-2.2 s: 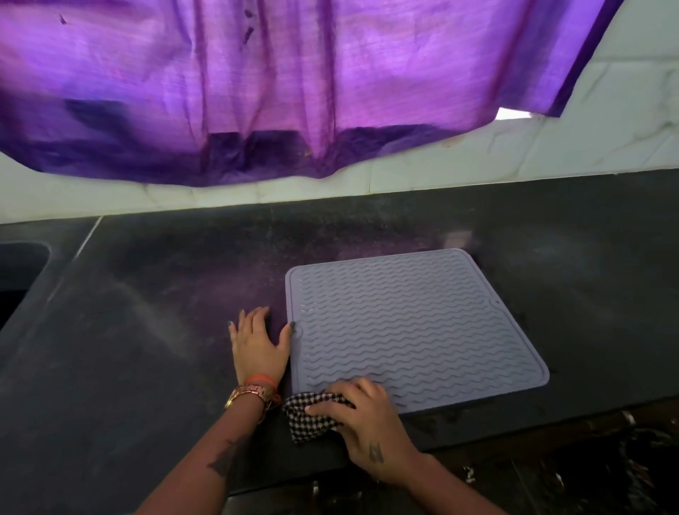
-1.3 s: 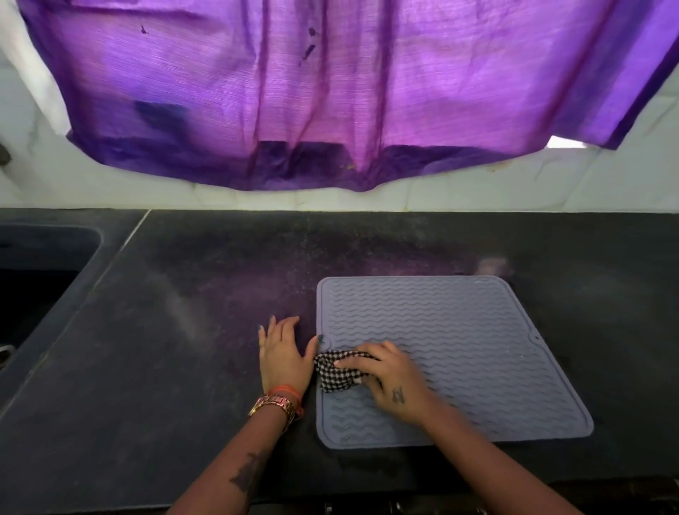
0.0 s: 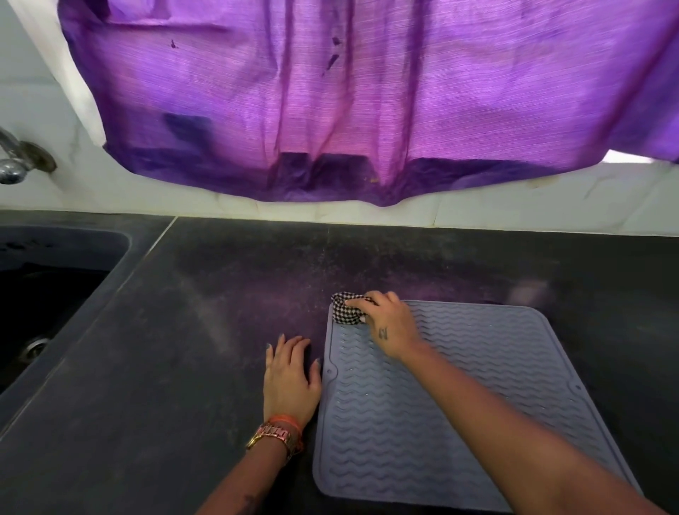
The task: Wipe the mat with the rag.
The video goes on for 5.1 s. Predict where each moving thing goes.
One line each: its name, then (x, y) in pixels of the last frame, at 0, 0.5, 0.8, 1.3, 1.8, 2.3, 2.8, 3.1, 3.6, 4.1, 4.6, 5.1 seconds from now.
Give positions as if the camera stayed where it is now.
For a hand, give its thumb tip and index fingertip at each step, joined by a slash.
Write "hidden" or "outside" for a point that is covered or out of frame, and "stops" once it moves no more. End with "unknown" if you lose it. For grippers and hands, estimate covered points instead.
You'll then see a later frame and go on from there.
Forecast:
black and white checkered rag: (349, 308) (369, 298) (402, 299) (461, 305) (529, 314) (556, 357) (520, 356) (476, 351) (410, 343) (361, 354) (351, 390) (389, 392)
right hand: (367, 312)/(348, 297) (388, 303)/(370, 288) (416, 309)/(402, 292) (479, 323)/(466, 302) (540, 337)/(539, 314) (565, 383)/(573, 360) (523, 375)/(538, 353) (475, 368)/(487, 345) (404, 360)/(412, 333) (353, 375)/(362, 341) (347, 418)/(357, 380) (388, 409)/(390, 369)

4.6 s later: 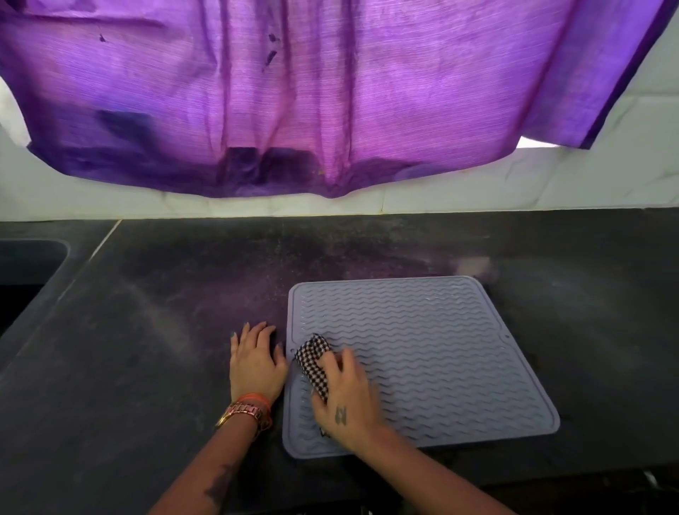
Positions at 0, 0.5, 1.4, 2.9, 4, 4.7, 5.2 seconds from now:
black and white checkered rag: (314, 362) (348, 359) (417, 357) (538, 379) (379, 396) (359, 442) (459, 430)
right hand: (312, 387)/(319, 352) (349, 375)/(349, 340) (415, 371)/(424, 338) (541, 397)/(548, 373) (382, 420)/(372, 388) (365, 471)/(342, 454) (478, 500)/(450, 463)

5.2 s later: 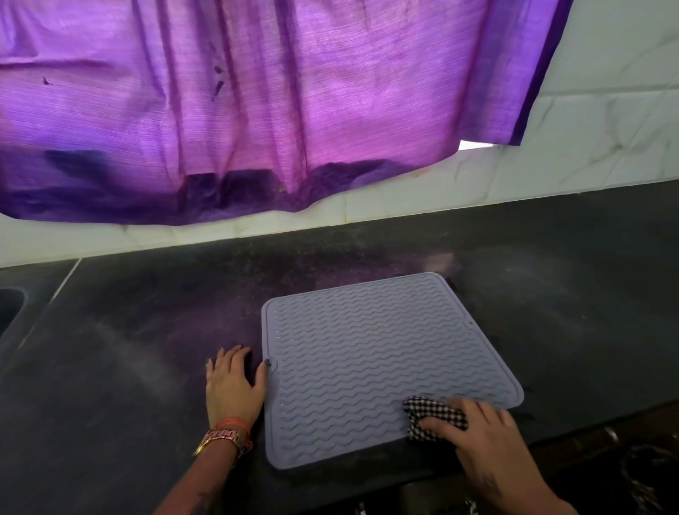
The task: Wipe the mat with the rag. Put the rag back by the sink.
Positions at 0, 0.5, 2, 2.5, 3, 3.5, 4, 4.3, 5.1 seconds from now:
black and white checkered rag: (434, 416) (491, 403) (304, 354) (240, 344) (76, 358) outside outside outside outside
left hand: (263, 361)/(248, 349) (264, 362)/(248, 349) (276, 345)/(270, 324) (201, 351)/(188, 335) (16, 364)/(5, 349) outside outside outside outside
right hand: (457, 479)/(428, 449) (499, 426)/(469, 388) (301, 341)/(302, 333) (235, 336)/(238, 323) (68, 347)/(77, 335) outside outside outside outside

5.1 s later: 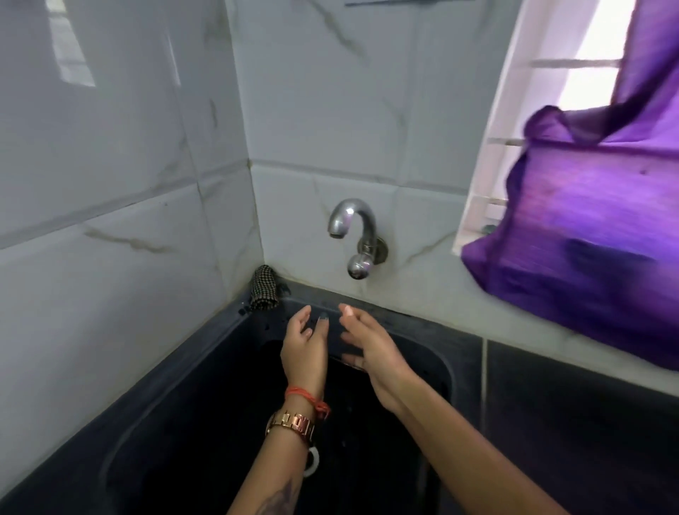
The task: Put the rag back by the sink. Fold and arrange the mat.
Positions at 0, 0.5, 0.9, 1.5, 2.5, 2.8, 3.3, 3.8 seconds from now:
left hand: (326, 316)/(312, 303) (617, 460)/(581, 419) outside outside outside outside outside outside
right hand: (342, 309)/(334, 303) outside/(673, 423) unknown

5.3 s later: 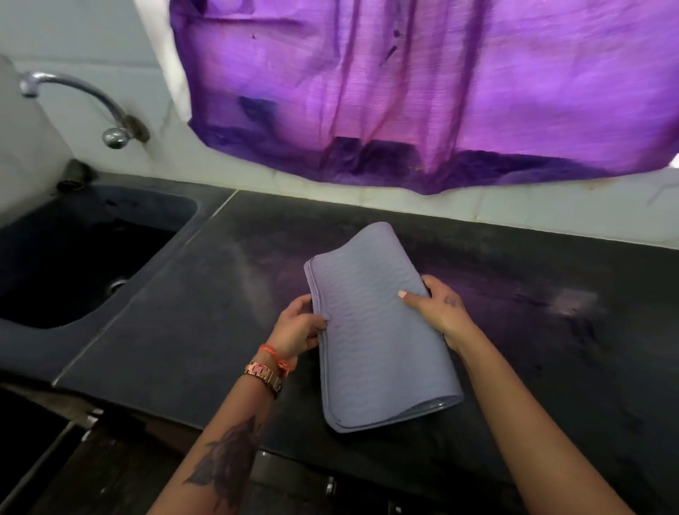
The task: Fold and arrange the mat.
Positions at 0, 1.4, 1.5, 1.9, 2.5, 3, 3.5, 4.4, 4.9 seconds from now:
grey ribbed silicone mat: (377, 331) (216, 310) (215, 310) (214, 302) (217, 304) (217, 303) (214, 302) (218, 281) (252, 281)
left hand: (325, 323)/(327, 297) (191, 331)/(146, 323) (182, 325)/(137, 314) (202, 315)/(208, 300) (206, 334)/(208, 322) (196, 352)/(203, 333) (203, 322)/(200, 322) (197, 211)/(204, 208) (230, 211)/(233, 204)
right hand: (400, 290)/(408, 290) (238, 276)/(242, 258) (243, 278)/(243, 264) (198, 349)/(218, 334) (210, 353)/(216, 338) (213, 349)/(217, 330) (206, 343)/(219, 329) (285, 222)/(287, 215) (307, 226)/(324, 221)

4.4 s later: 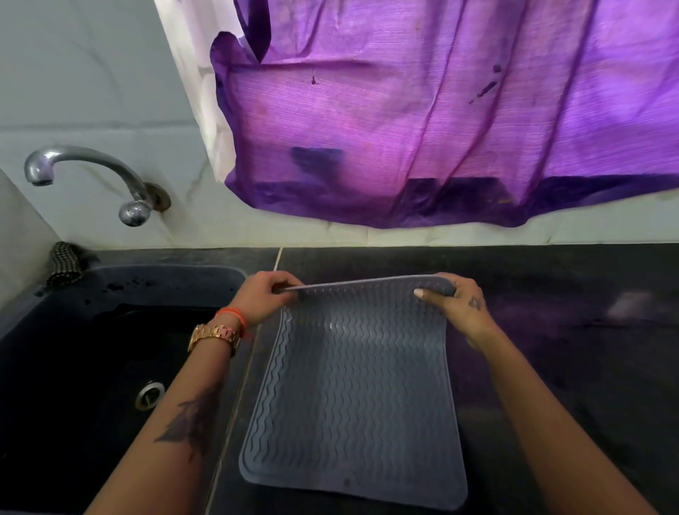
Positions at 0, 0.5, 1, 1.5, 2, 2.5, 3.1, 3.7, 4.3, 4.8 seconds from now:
grey ribbed silicone mat: (359, 384) (360, 363) (360, 356) (353, 347) (344, 347) (344, 349) (342, 357) stops
left hand: (294, 295)/(305, 291) (301, 279)/(299, 269) (300, 287)/(295, 292) (284, 281)/(278, 284) (281, 282)/(276, 288) (284, 284)/(265, 294) (266, 344)/(252, 351) (261, 392)/(250, 398) (253, 407)/(235, 404) (257, 415)/(233, 409)
right hand: (415, 292)/(416, 283) (407, 284)/(417, 274) (423, 296)/(431, 295) (414, 281)/(416, 281) (402, 280)/(405, 281) (391, 292)/(401, 286) (404, 366)/(414, 346) (417, 419)/(427, 384) (427, 421)/(426, 381) (431, 440)/(430, 405)

